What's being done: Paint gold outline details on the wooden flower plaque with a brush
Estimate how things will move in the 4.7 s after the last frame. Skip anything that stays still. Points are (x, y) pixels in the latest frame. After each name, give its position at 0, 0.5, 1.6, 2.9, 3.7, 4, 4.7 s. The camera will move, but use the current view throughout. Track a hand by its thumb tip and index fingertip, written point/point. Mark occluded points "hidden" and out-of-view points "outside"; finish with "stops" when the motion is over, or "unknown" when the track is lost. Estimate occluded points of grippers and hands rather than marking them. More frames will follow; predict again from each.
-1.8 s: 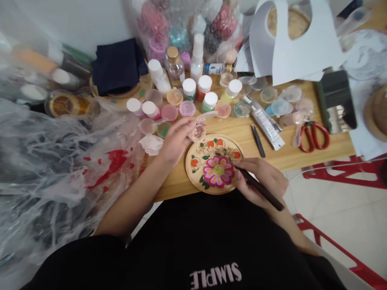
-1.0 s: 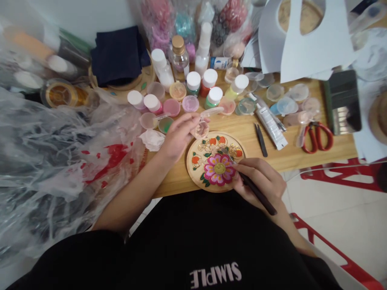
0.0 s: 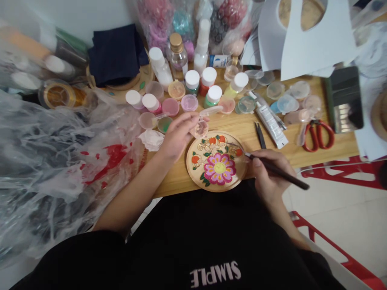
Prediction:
right hand: (252, 159)/(252, 157) (250, 156)/(251, 156) (255, 151)/(254, 153) stops

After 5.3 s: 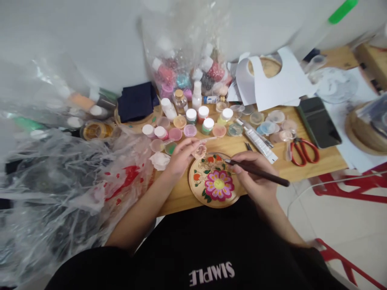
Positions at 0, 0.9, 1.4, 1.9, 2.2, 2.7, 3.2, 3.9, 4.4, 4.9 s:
dark-handled painting spatula: (252, 169) (233, 164) (233, 164) (235, 160) (248, 163) (261, 178) (252, 179) (253, 178) (253, 176) (254, 175)
right hand: (234, 165)/(234, 160) (217, 163)/(214, 159) (217, 163)/(215, 160) (220, 161)/(219, 158) (233, 163)/(233, 160) (248, 176)/(248, 174) (239, 178)/(237, 175) (241, 177)/(240, 174) (239, 175)/(239, 172) (240, 174)/(240, 171)

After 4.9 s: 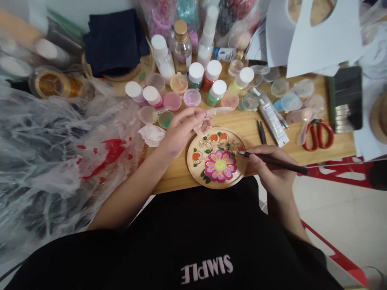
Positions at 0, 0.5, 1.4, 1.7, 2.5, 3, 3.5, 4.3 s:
dark-handled painting spatula: (265, 159) (265, 155) (267, 154) (266, 154) (271, 151) (271, 151) (275, 156) (244, 147)
right hand: (248, 156)/(249, 153) (250, 151)/(250, 150) (252, 151)/(252, 149) (251, 151)/(251, 150) (256, 147)/(258, 146) (258, 145)/(258, 147) (257, 151)/(260, 149) (226, 147)/(220, 138)

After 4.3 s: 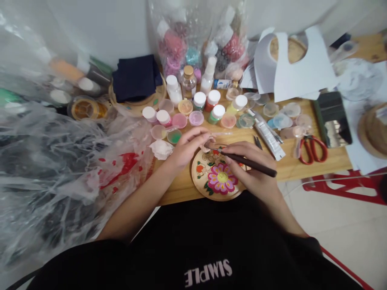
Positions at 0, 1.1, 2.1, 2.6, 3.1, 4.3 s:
dark-handled painting spatula: (242, 160) (245, 162) (243, 151) (253, 153) (267, 171) (258, 177)
right hand: (227, 160)/(221, 153) (229, 160)/(224, 154) (229, 151)/(228, 147) (241, 153)/(240, 149) (251, 170)/(252, 166) (238, 172)/(238, 170)

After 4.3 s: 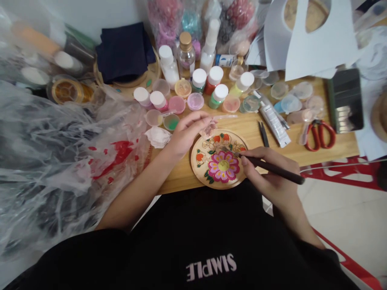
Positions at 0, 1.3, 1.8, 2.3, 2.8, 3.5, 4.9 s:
dark-handled painting spatula: (262, 164) (265, 164) (273, 161) (254, 144) (248, 135) stops
right hand: (241, 159)/(241, 157) (244, 160)/(243, 157) (250, 157)/(251, 154) (238, 142)/(233, 137) (235, 132)/(231, 132) stops

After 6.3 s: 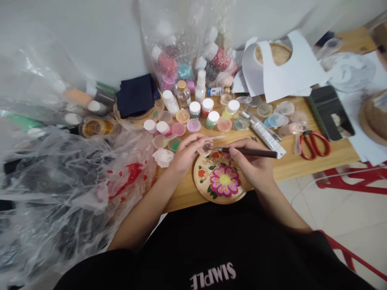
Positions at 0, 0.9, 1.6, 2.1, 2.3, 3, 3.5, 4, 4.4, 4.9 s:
dark-handled painting spatula: (241, 151) (248, 149) (263, 168) (262, 164) (257, 150) (253, 149) (256, 149) (253, 149) (257, 149) (265, 158)
right hand: (230, 149)/(225, 149) (242, 145)/(239, 148) (251, 163)/(250, 165) (245, 158)/(245, 163) (238, 147)/(242, 159) (236, 145)/(242, 159) (237, 144)/(242, 157) (236, 144)/(242, 158) (239, 145)/(243, 158) (252, 156)/(254, 154)

